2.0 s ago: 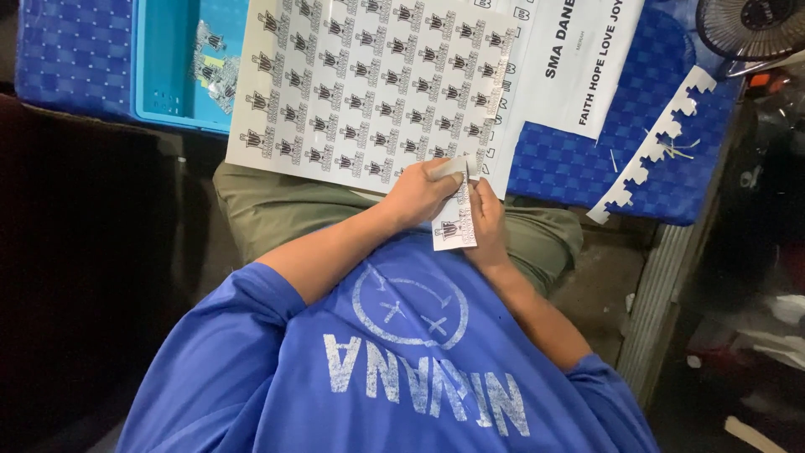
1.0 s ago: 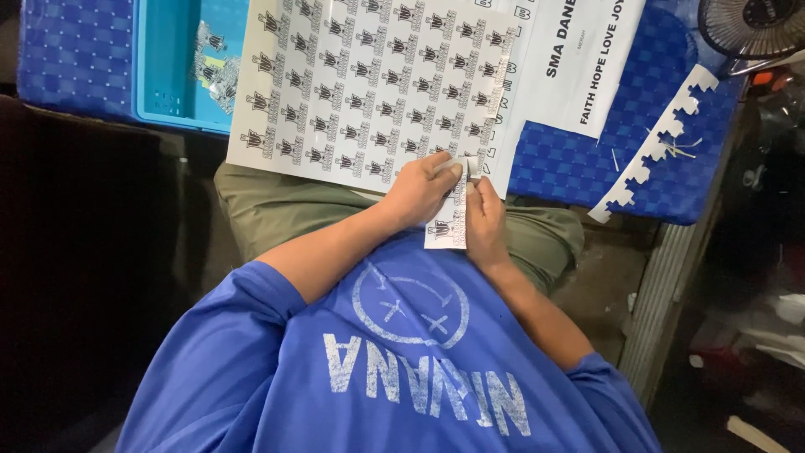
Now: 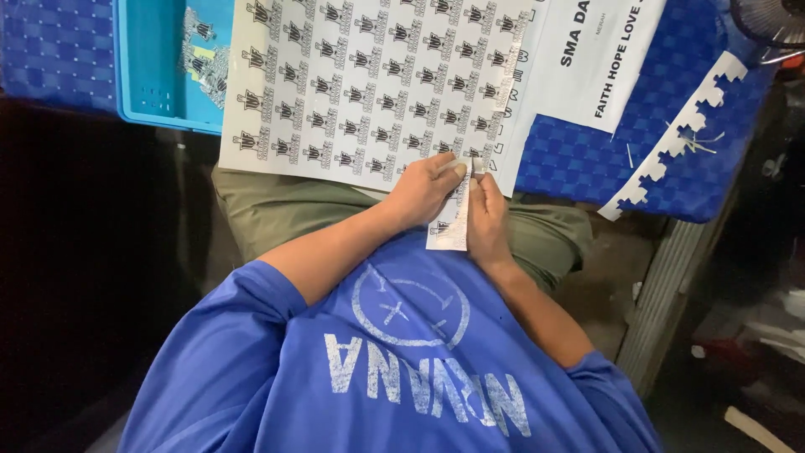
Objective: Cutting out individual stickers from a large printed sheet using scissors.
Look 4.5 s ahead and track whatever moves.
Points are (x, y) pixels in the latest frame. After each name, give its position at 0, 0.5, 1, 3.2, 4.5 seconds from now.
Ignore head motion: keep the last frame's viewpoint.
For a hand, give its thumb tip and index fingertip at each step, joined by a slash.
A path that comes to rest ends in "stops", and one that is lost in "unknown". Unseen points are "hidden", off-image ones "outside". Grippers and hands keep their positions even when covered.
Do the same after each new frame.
small two-logo sticker strip: (452, 211) (449, 196) (454, 197) (429, 145) (403, 179)
small red-handled scissors: (474, 179) (479, 190) (495, 185) hidden hidden
thin sticker offcuts: hidden (450, 66) (450, 66) (450, 66) (682, 156)
left hand: (457, 169)/(458, 183) (447, 155)/(453, 166) (443, 152)/(451, 161) (417, 163)/(425, 143) (398, 179)/(401, 164)
right hand: (477, 178)/(460, 193) (492, 176)/(464, 180) (471, 198)/(476, 186) unknown

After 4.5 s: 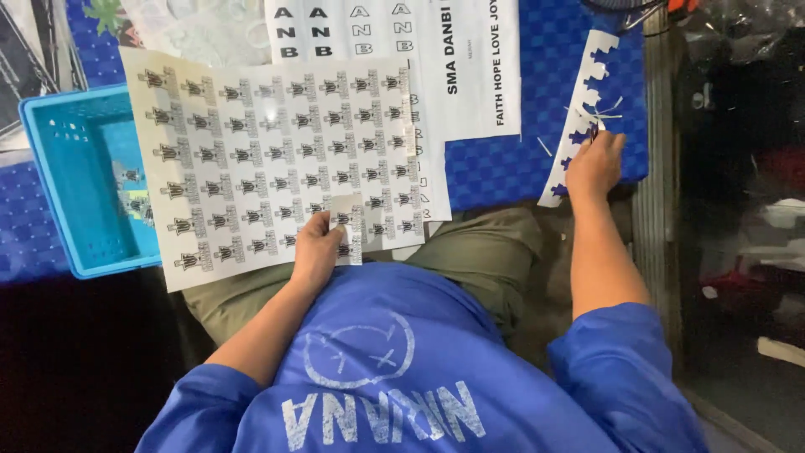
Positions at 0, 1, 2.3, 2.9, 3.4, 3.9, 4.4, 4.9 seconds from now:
small two-logo sticker strip: (347, 229) (395, 224) (361, 191) (354, 190) (363, 204) (332, 182) (343, 167) (354, 178)
small red-handled scissors: hidden (438, 208) (423, 203) (419, 211) (413, 210) (421, 257) outside (416, 224)
thin sticker offcuts: (596, 118) (567, 124) stops
left hand: (341, 231)/(342, 217) (384, 216)/(388, 206) (375, 193)/(385, 221) (374, 194)/(388, 214) (377, 210)/(387, 225) (352, 183)/(364, 202) (362, 173)/(381, 191) (373, 181)/(396, 204)
right hand: (586, 140)/(592, 137) (418, 214)/(424, 181) (430, 179)/(400, 186) (415, 202)/(399, 210) (398, 205)/(403, 209) (423, 251)/(387, 239) outside (420, 213)/(399, 220)

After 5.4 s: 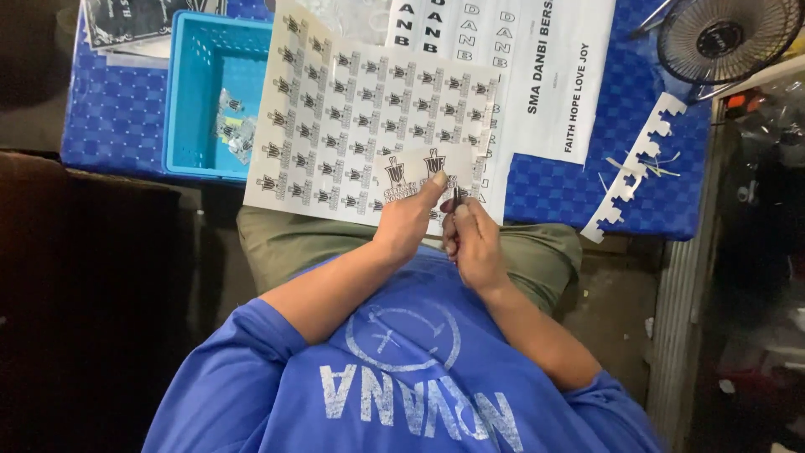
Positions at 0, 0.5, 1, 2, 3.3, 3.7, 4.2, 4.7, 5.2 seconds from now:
left hand: (440, 180)/(439, 197) (446, 173)/(446, 201) (442, 177)/(443, 201) (436, 179)/(441, 197) (444, 179)/(447, 199) (446, 182)/(446, 201) (447, 183)/(448, 201) (440, 182)/(453, 205) (456, 172)/(460, 202)

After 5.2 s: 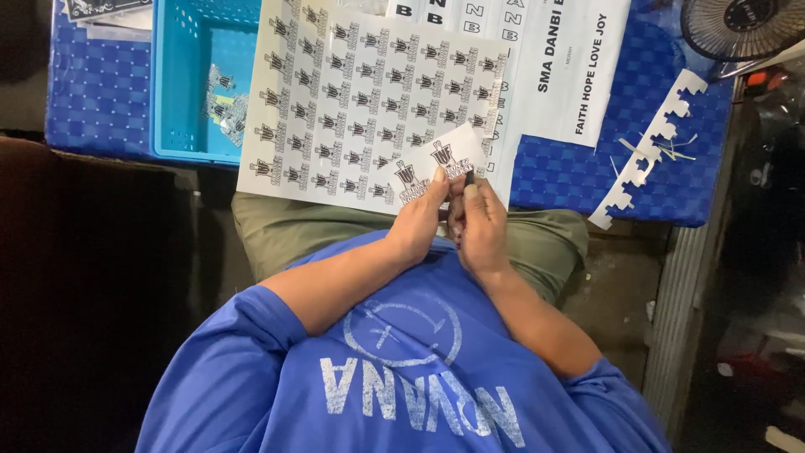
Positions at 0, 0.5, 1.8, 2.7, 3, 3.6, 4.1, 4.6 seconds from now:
small two-logo sticker strip: (436, 161) (437, 161) (430, 156) (448, 182) (444, 182) (431, 188) stops
small red-handled scissors: (469, 185) (470, 185) (460, 188) (477, 198) (470, 197) (466, 203) stops
left hand: (462, 157)/(465, 187) (463, 157)/(463, 189) (460, 169)/(453, 192) (441, 192)/(436, 169) (449, 180)/(442, 172) stops
right hand: (474, 183)/(454, 191) (475, 184)/(454, 191) (464, 188)/(448, 209) (479, 199)/(464, 211) (473, 198)/(459, 210) (469, 203)/(455, 214) stops

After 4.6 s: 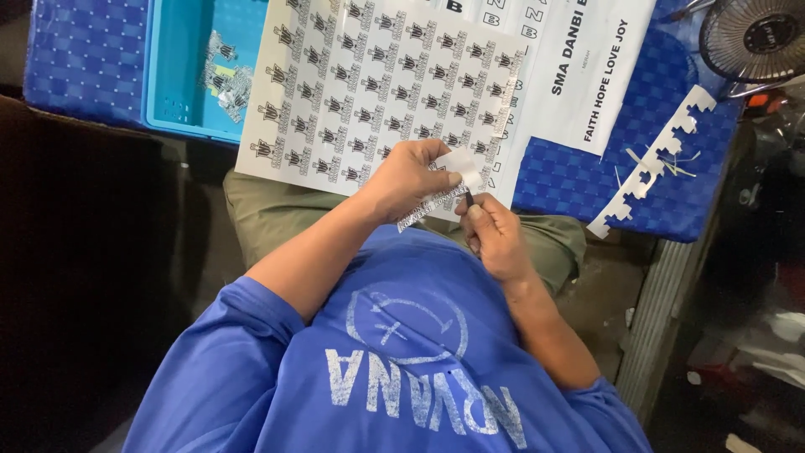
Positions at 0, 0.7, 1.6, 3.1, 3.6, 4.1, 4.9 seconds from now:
small red-handled scissors: (470, 203) (471, 201) (466, 207) (457, 219) (466, 207) (475, 201) (476, 206)
left hand: (458, 183)/(457, 172) (456, 182)/(458, 172) (446, 183)/(457, 175) (446, 200)/(465, 186) (450, 186)/(465, 171) (458, 178)/(464, 171) (461, 180)/(464, 171)
right hand: (474, 205)/(458, 215) (473, 205)/(457, 215) (469, 210)/(454, 220) (456, 219)/(461, 245) (468, 210)/(455, 223) (479, 204)/(462, 212) (481, 201)/(461, 210)

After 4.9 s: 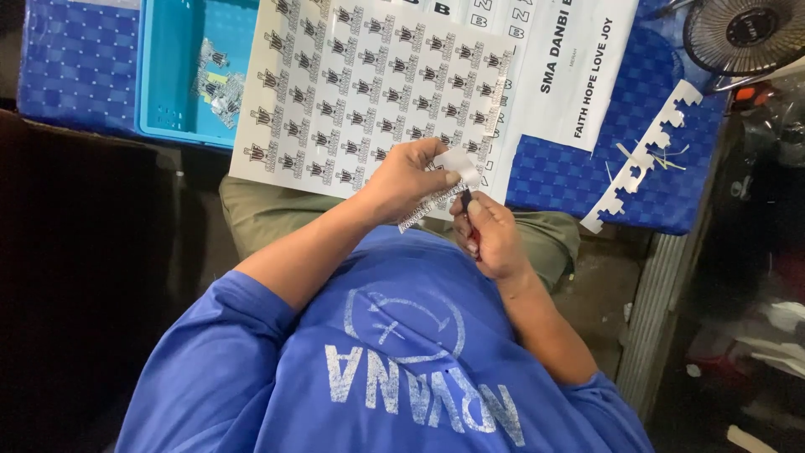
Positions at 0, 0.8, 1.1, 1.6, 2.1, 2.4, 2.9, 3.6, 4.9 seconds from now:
left hand: (453, 179)/(455, 171) (459, 182)/(461, 173) (461, 181)/(462, 172) (461, 181)/(462, 171) (461, 181)/(460, 171) (460, 181)/(460, 173) (454, 186)/(458, 172) (459, 187)/(461, 173) (443, 193)/(457, 178)

